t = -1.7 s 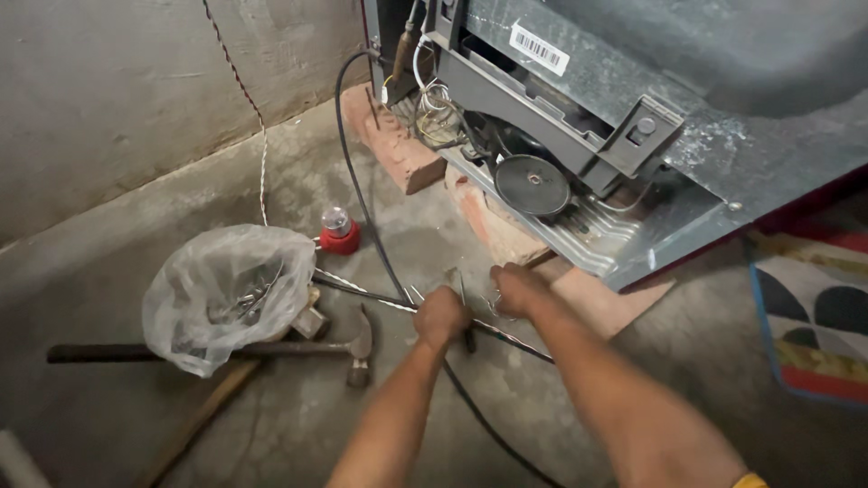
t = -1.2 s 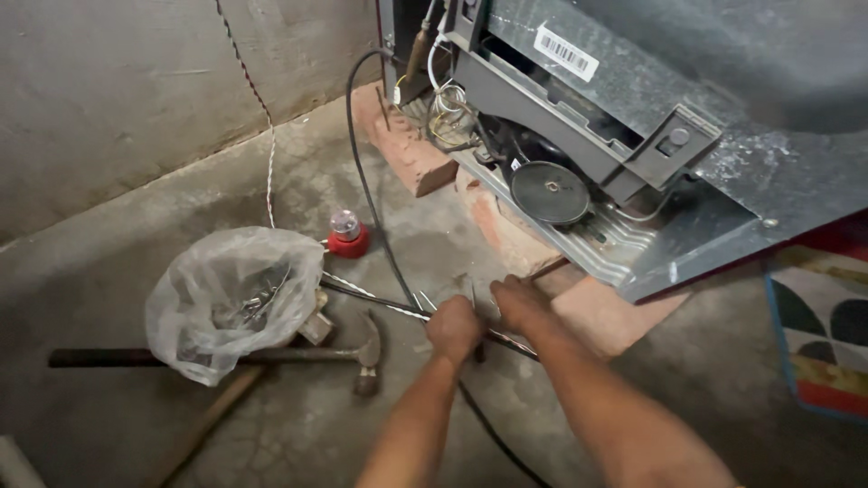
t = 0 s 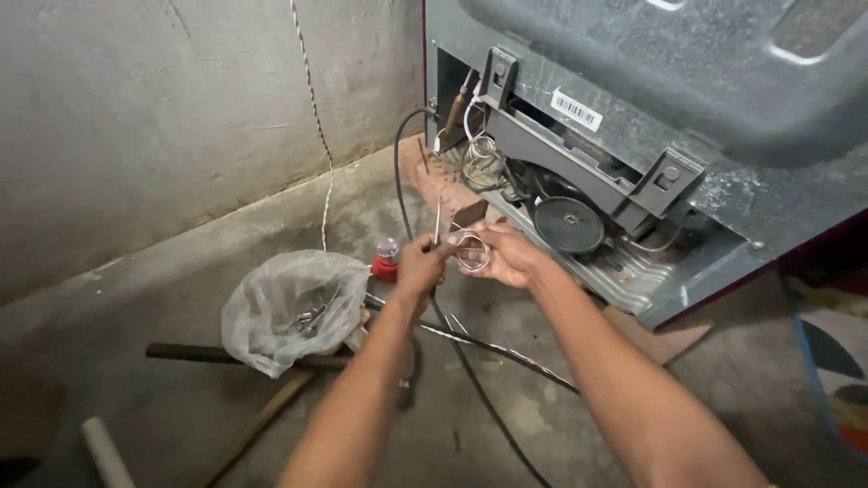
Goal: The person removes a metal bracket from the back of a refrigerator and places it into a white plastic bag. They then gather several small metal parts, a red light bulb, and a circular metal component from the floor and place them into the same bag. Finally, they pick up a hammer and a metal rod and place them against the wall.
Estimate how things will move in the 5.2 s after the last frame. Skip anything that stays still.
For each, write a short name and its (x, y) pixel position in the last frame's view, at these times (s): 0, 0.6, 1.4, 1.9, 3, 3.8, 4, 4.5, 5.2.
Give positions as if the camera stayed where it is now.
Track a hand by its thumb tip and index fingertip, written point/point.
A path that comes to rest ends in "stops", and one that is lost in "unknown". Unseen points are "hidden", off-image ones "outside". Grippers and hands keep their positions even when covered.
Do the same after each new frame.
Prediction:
coiled silver wire: (471, 252) (434, 238) (406, 236) (406, 241) (399, 246) (390, 251) (387, 247) (364, 255) (336, 287)
black-handled screwdriver: (435, 248) (396, 236) (364, 242) (367, 242) (357, 258) (354, 265) (347, 272) (323, 279) (288, 304)
left hand: (454, 240)/(452, 245) (413, 227)/(412, 230) (388, 233)/(384, 236) (395, 238)/(388, 225) (377, 247)/(381, 246) (377, 256)/(378, 252) (366, 257)/(366, 253) (342, 267)/(342, 266) (304, 292)/(306, 296)
right hand: (479, 228)/(468, 232) (446, 233)/(440, 224) (389, 258)/(405, 234) (396, 258)/(405, 236) (408, 228)/(399, 243) (406, 235)/(399, 224) (400, 245)/(394, 219) (376, 256)/(372, 248) (345, 284)/(343, 279)

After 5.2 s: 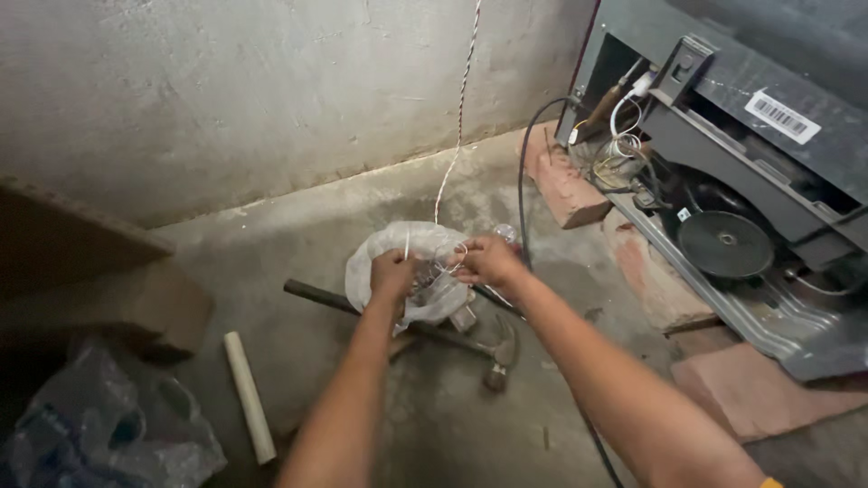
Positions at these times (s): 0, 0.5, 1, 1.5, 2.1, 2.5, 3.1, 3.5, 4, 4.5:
coiled silver wire: (449, 259) (433, 268) (428, 274) hidden hidden hidden hidden hidden hidden hidden
black-handled screwdriver: (404, 266) (405, 271) (403, 276) (427, 274) (459, 271) (436, 269) (427, 275) (405, 284) stops
left hand: (420, 258)/(420, 262) (424, 267)/(421, 265) (414, 277)/(413, 272) (417, 266)/(417, 263) (463, 273)/(462, 265) (433, 272)/(440, 263) (428, 285)/(439, 267) (453, 264)/(458, 251) (517, 244)/(509, 221) (516, 250)/(509, 228)
right hand: (457, 258)/(455, 252) (456, 262)/(454, 252) (458, 263)/(454, 254) (465, 267)/(463, 247) (537, 298)/(532, 262) (583, 316)/(579, 285) (567, 316)/(566, 285) (550, 295)/(554, 266) (520, 271)/(523, 247) (533, 267)/(537, 254)

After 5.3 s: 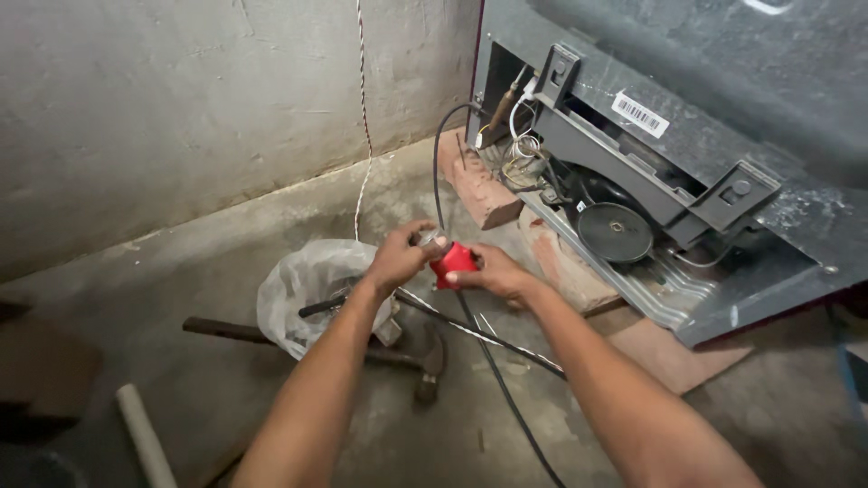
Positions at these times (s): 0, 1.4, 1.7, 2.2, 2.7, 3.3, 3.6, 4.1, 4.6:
red bulb holder: (454, 266) (426, 272) (428, 269) (426, 266) (411, 268) (453, 253) (466, 243) stops
small clear light bulb: (431, 243) (390, 258) (394, 259) (391, 257) (393, 249) (431, 232) (442, 224) stops
left hand: (445, 243)/(437, 229) (369, 241)/(379, 265) (372, 249)/(385, 271) (380, 254)/(380, 255) (401, 250)/(386, 235) (441, 236)/(430, 215) (451, 228)/(440, 203) (454, 225)/(440, 207) (454, 229)/(441, 218)
right hand: (451, 278)/(451, 254) (432, 287)/(431, 263) (441, 284)/(449, 266) (414, 273)/(436, 258) (403, 282)/(414, 245) (447, 271)/(450, 239) (463, 264)/(465, 222) (471, 261)/(467, 211) (472, 262)/(462, 214)

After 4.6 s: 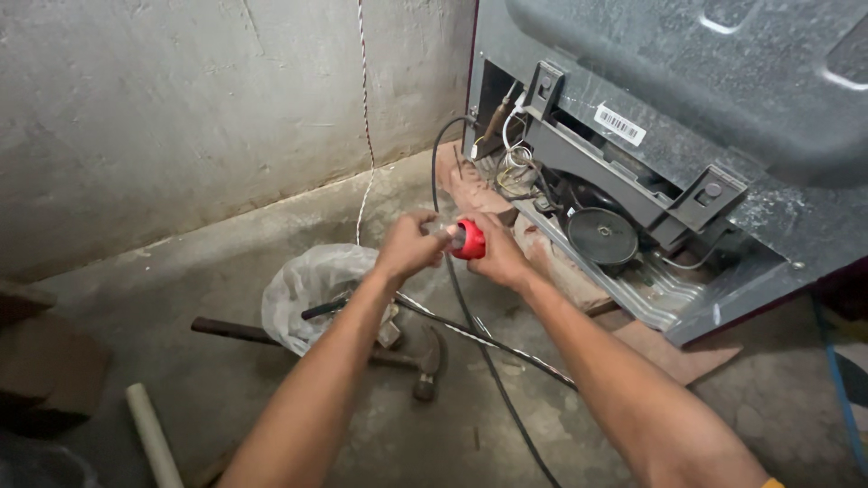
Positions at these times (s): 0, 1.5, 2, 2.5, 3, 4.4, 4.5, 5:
red bulb holder: (468, 240) (357, 265) (352, 277) stops
small clear light bulb: (441, 232) (339, 251) (334, 277) (336, 282) hidden (331, 283) stops
left hand: (452, 232)/(440, 221) (362, 263)/(337, 230) (342, 288)/(330, 269) (339, 289)/(334, 270) (389, 275)/(391, 252) (481, 328)/(482, 324) stops
right hand: (470, 263)/(460, 217) (399, 286)/(396, 262) (387, 292)/(391, 279) (393, 278)/(386, 266) (453, 291)/(447, 277) (514, 360)/(517, 358) (512, 360)/(516, 361) (498, 360)/(492, 353)

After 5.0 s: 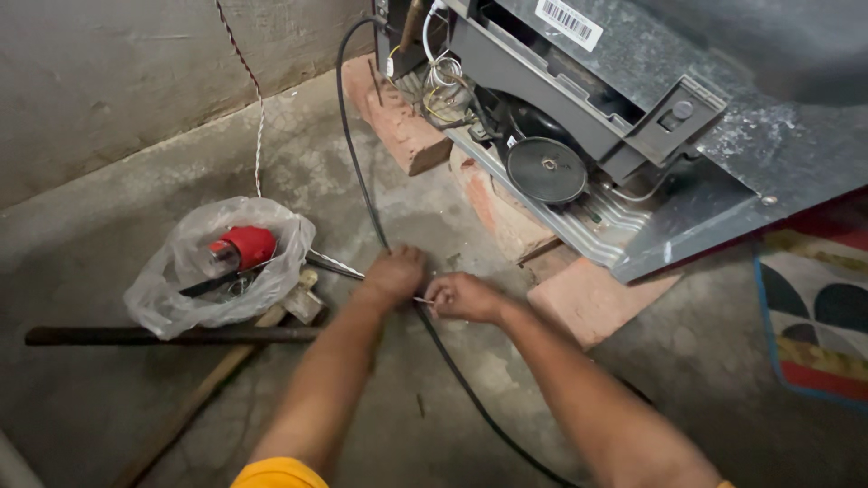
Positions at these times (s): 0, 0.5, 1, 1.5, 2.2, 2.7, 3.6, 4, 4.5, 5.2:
white plastic bag: (221, 266) (221, 266) (221, 266) (221, 266) (221, 266) (221, 266) (221, 266) (240, 258) stops
short silver metal pins: hidden (400, 250) (372, 252) (388, 240) (289, 245) hidden hidden hidden hidden hidden
left hand: (412, 279)/(414, 271) (401, 257)/(399, 269) (373, 262)/(375, 274) (389, 247)/(390, 257) (276, 244)/(281, 246) (249, 270)/(250, 253) (285, 329)/(286, 318) (194, 283)/(156, 267) (157, 247)/(163, 255) (194, 280)/(184, 283)
right hand: (438, 313)/(431, 306) (418, 387)/(406, 383) (412, 396)/(411, 389) (400, 261)/(391, 250) (304, 207)/(283, 227) (310, 191)/(294, 224) (317, 315)/(318, 308) (303, 258)/(310, 238) (306, 217)/(306, 218) (284, 225)/(281, 226)

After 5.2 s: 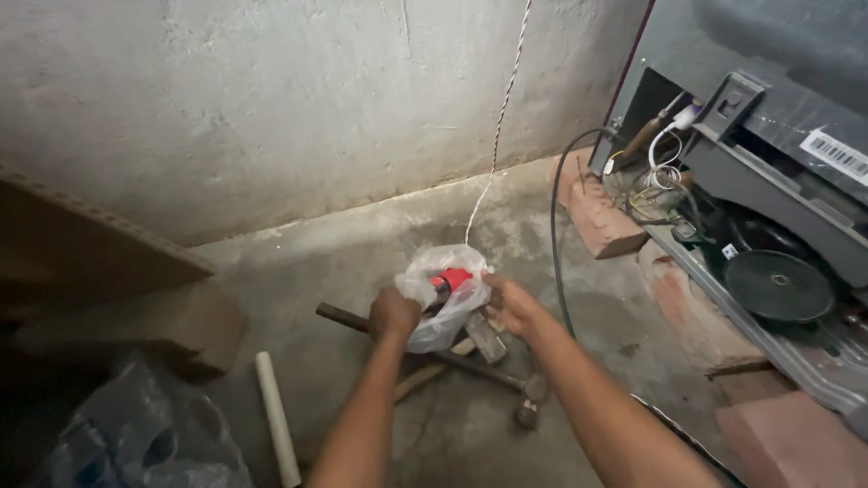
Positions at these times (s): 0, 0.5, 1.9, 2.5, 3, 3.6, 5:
white plastic bag: (442, 294) (437, 282) (405, 233) (416, 215) (354, 205) (210, 292) (236, 353)
left hand: (414, 300)/(403, 300) (386, 251)/(389, 244) (385, 226)/(387, 202) (406, 222)/(403, 191) (331, 251)/(288, 255) (232, 332)/(201, 316) outside/(170, 431)
right hand: (485, 275)/(478, 275) (498, 235)/(479, 236) (414, 262)/(428, 219) (403, 253)/(413, 220) (361, 221)/(363, 200) (269, 311)/(229, 282) (256, 346)/(259, 339)

